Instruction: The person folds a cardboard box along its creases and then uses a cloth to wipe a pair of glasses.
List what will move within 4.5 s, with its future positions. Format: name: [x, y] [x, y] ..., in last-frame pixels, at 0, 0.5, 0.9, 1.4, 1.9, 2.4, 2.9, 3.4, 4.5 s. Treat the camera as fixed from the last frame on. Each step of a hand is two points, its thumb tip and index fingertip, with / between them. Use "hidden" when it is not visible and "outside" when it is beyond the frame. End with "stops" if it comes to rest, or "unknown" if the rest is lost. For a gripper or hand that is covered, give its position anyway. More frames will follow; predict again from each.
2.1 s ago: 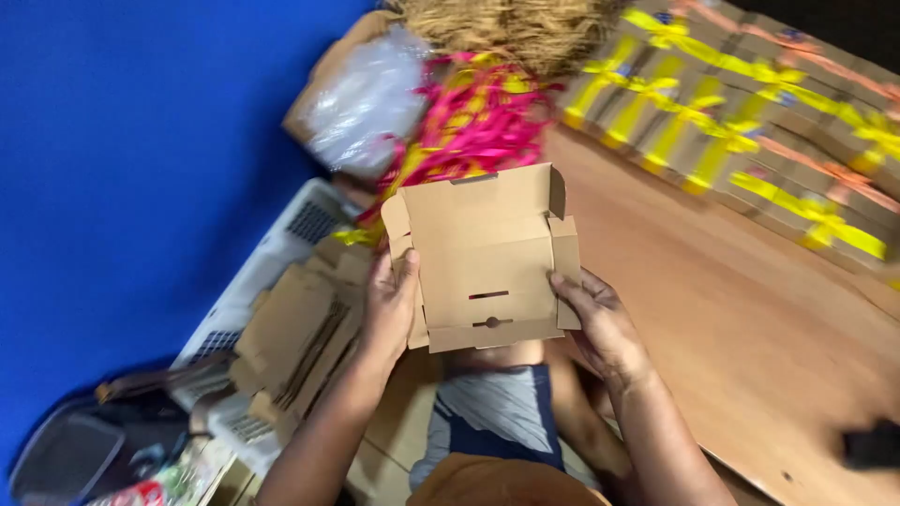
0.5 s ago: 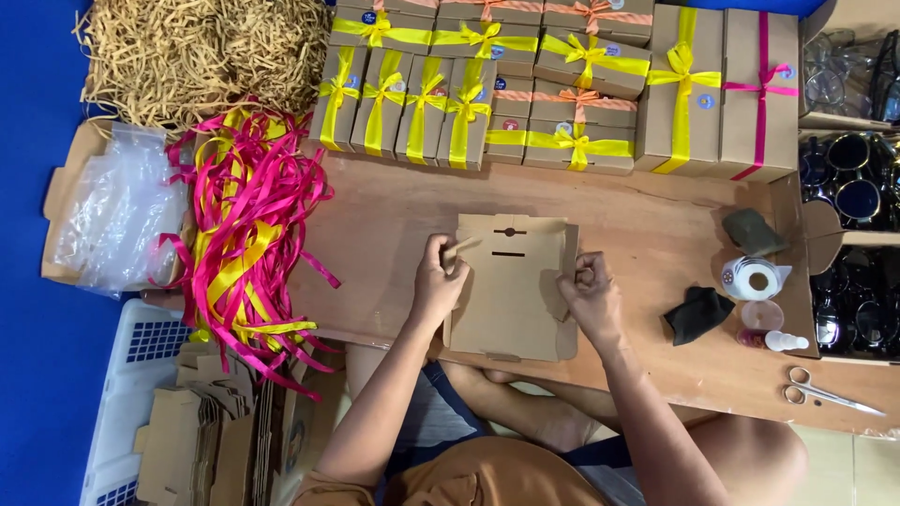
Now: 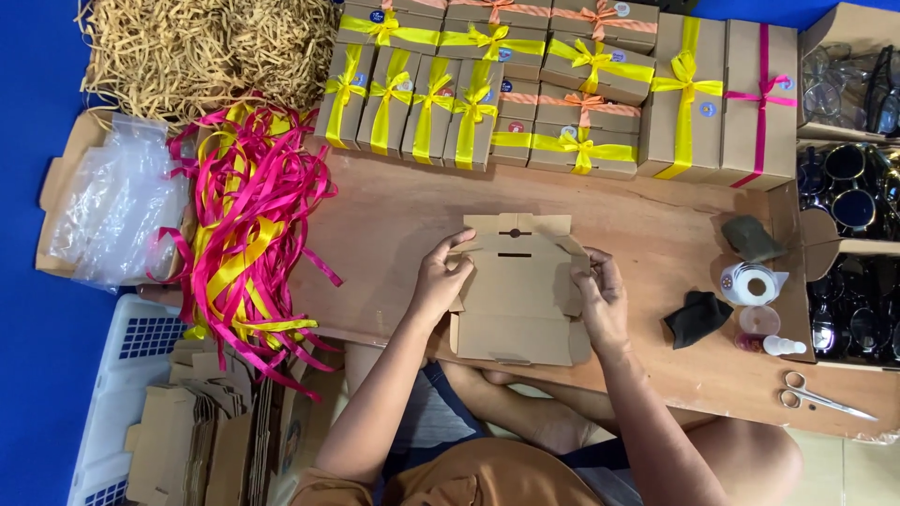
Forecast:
small brown cardboard box: [519, 288] [522, 290] [519, 296] [519, 305] [518, 308] [518, 315] [526, 313] [528, 235] [541, 239]
left hand: [470, 262]/[475, 233] [468, 242]/[481, 230] [477, 250]/[465, 232] [481, 258]/[485, 247] [473, 267]/[484, 252] [509, 268]/[508, 263] [516, 263]/[528, 255] [491, 253]/[465, 227] [472, 261]/[479, 224]
right hand: [575, 271]/[577, 255] [589, 257]/[567, 250] [582, 261]/[572, 256] [568, 267]/[582, 248] [568, 293]/[568, 267] [547, 276]/[552, 261] [543, 267]/[546, 256] [546, 298]/[566, 288] [584, 276]/[579, 257]

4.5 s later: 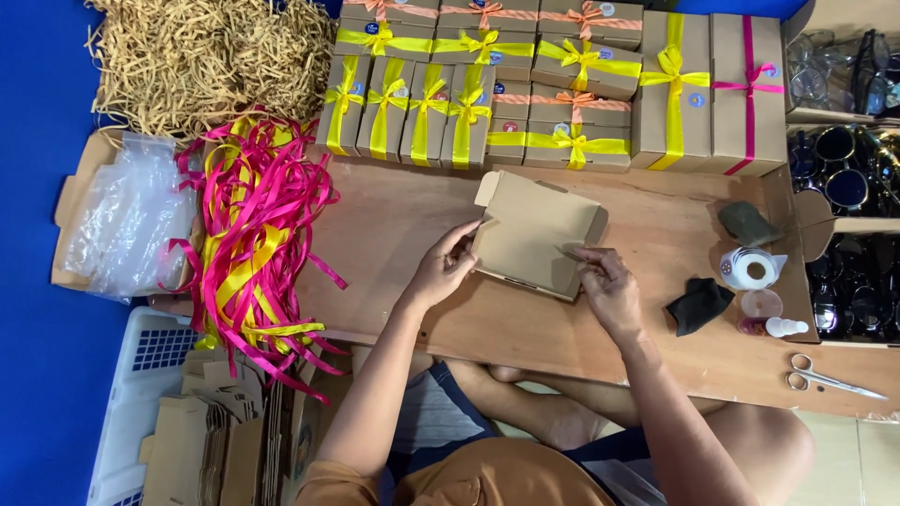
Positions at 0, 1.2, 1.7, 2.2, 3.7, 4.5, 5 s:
small brown cardboard box: [539, 235] [535, 247] [535, 248] [538, 260] [539, 273] stops
left hand: [471, 259]/[477, 222] [483, 245]/[479, 250] [485, 246]/[478, 252] [485, 250]/[472, 226] [503, 298]/[483, 247] [505, 294]/[485, 254] [505, 292]/[495, 254]
right hand: [582, 270]/[577, 251] [578, 258]/[573, 255] [586, 263]/[610, 238] [586, 263]/[590, 261] [587, 275]/[595, 249] [586, 291]/[582, 261] [562, 301]/[576, 273]

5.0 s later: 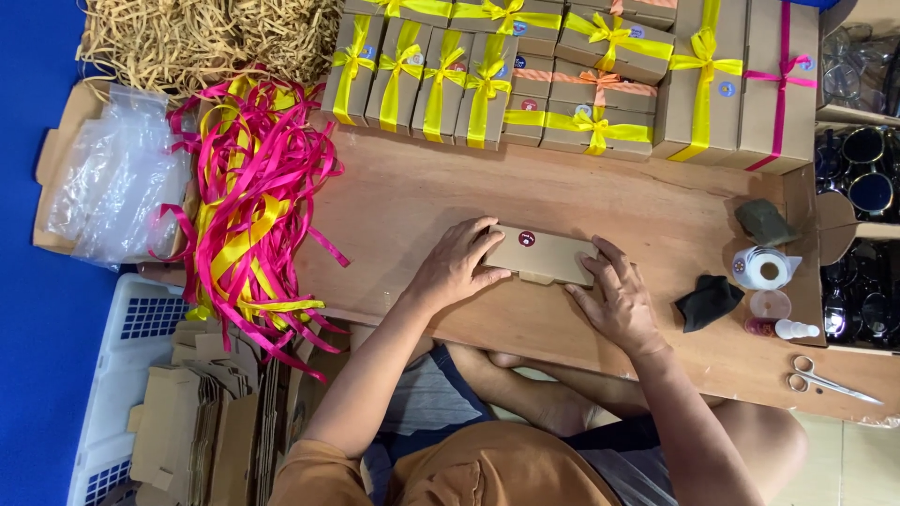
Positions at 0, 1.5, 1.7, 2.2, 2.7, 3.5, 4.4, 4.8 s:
small brown cardboard box: [540, 256] [544, 237] stops
left hand: [510, 275]/[502, 236] [491, 218]/[476, 213] [489, 217]/[479, 211] [506, 241]/[482, 211] [511, 252]/[488, 211] [506, 246]/[484, 215] [497, 244]/[486, 218] [496, 250]/[481, 223]
right hand: [567, 286]/[583, 260] [584, 254]/[602, 221] [583, 259]/[607, 222] [571, 261]/[610, 221] [578, 259]/[602, 226] [581, 257]/[604, 228] [593, 259]/[611, 233] [646, 241]/[642, 233]

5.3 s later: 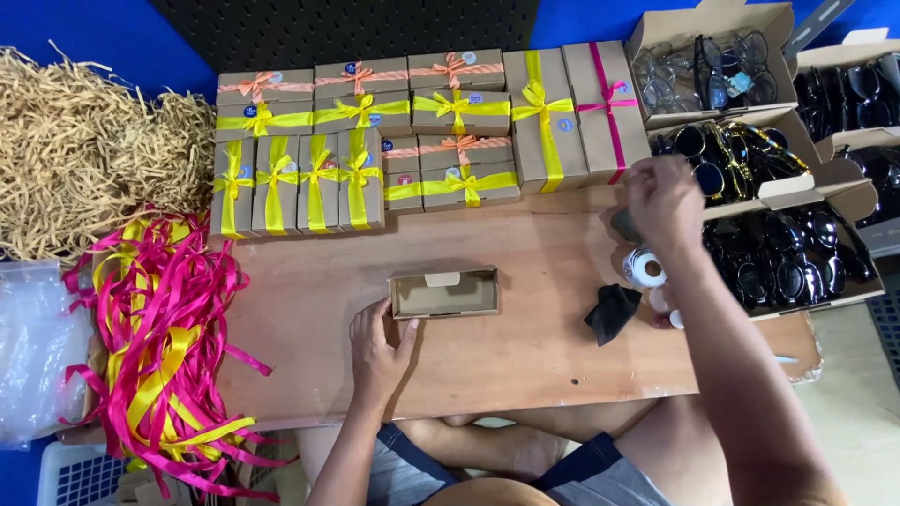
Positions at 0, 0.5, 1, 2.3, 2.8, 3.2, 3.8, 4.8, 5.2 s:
black round-framed glasses: [712, 70] [712, 70] [715, 86] [719, 69] [478, 371] [479, 353] [473, 342] [460, 343] [460, 338]
black cleaning cloth: [612, 312] [612, 312] [612, 312] [612, 312] [612, 312] [612, 312] [612, 312] [611, 310] [579, 319]
left hand: [419, 323]/[393, 298] [419, 323]/[389, 298] [416, 326]/[390, 299] [389, 335]/[368, 313] [449, 367]/[430, 323] [448, 369]/[434, 342] [438, 376]/[427, 348] [426, 380]/[419, 366] [429, 379]/[419, 369]
right hand: [637, 179]/[636, 174] [720, 105]/[721, 112] [707, 123]/[738, 102] [701, 117]/[756, 79] [503, 404]/[518, 336] [514, 373]/[539, 311] [537, 328]/[531, 280] [614, 316]/[634, 299] [600, 330]/[601, 324]

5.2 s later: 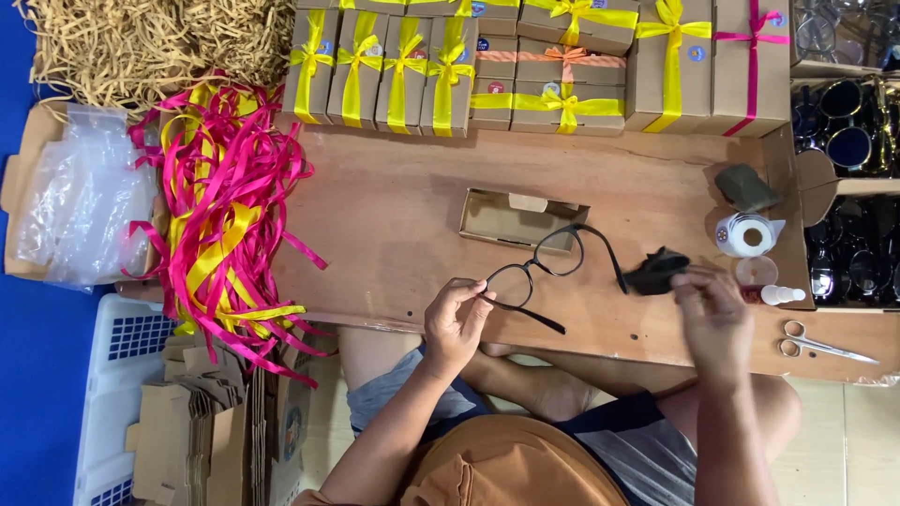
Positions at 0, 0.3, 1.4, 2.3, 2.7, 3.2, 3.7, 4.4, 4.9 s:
black round-framed glasses: [534, 264] [532, 262] [536, 262] [525, 273] [522, 273] [534, 294] stops
black cleaning cloth: [655, 271] [626, 282] [550, 285] [541, 292] [538, 303] [556, 266] [556, 268] [577, 267] [601, 271]
left hand: [489, 301]/[482, 288] [494, 298]/[489, 289] [527, 333]/[521, 308] [525, 267]/[531, 280] [517, 268]/[529, 275] [530, 290]/[527, 309] [536, 295]/[526, 318] [537, 299]/[526, 324] [525, 293]/[533, 311]
right hand: [676, 287]/[679, 281] [656, 285]/[646, 291] [548, 283]/[544, 283] [532, 301]/[530, 294] [529, 327]/[535, 311] [554, 259]/[564, 253] [536, 286]/[546, 244] [550, 278]/[559, 242] [594, 273]/[599, 268]

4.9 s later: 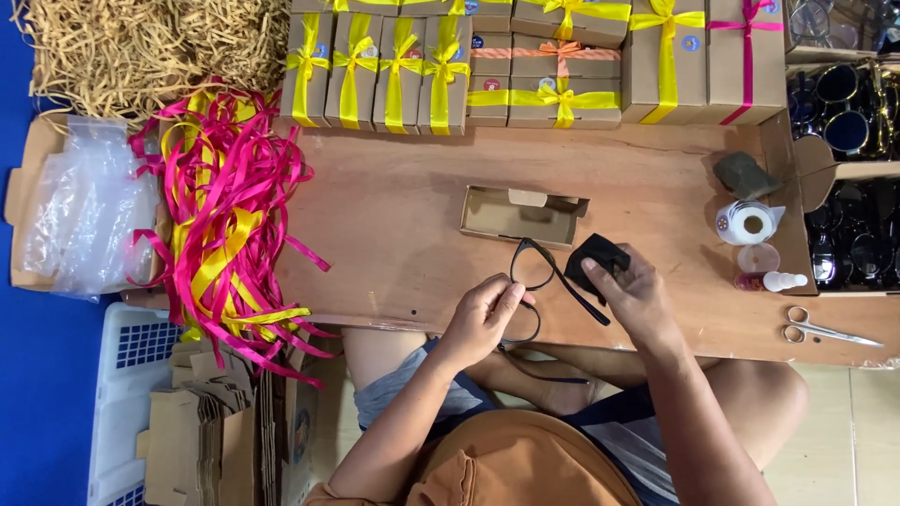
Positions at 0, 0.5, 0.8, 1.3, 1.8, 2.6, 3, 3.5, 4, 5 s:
black cleaning cloth: [596, 263] [543, 264] [536, 267] [553, 260] [553, 256] [545, 252] [552, 254] [575, 241] [597, 258] [545, 265]
right hand: [589, 264]/[594, 260] [589, 258]/[557, 248] [589, 261]/[547, 255] [601, 256]/[567, 255] [562, 275]/[549, 263] [547, 278]/[539, 273] [544, 272]/[537, 260] [578, 261]/[574, 262] [635, 254]/[619, 259] [564, 248]/[557, 238]

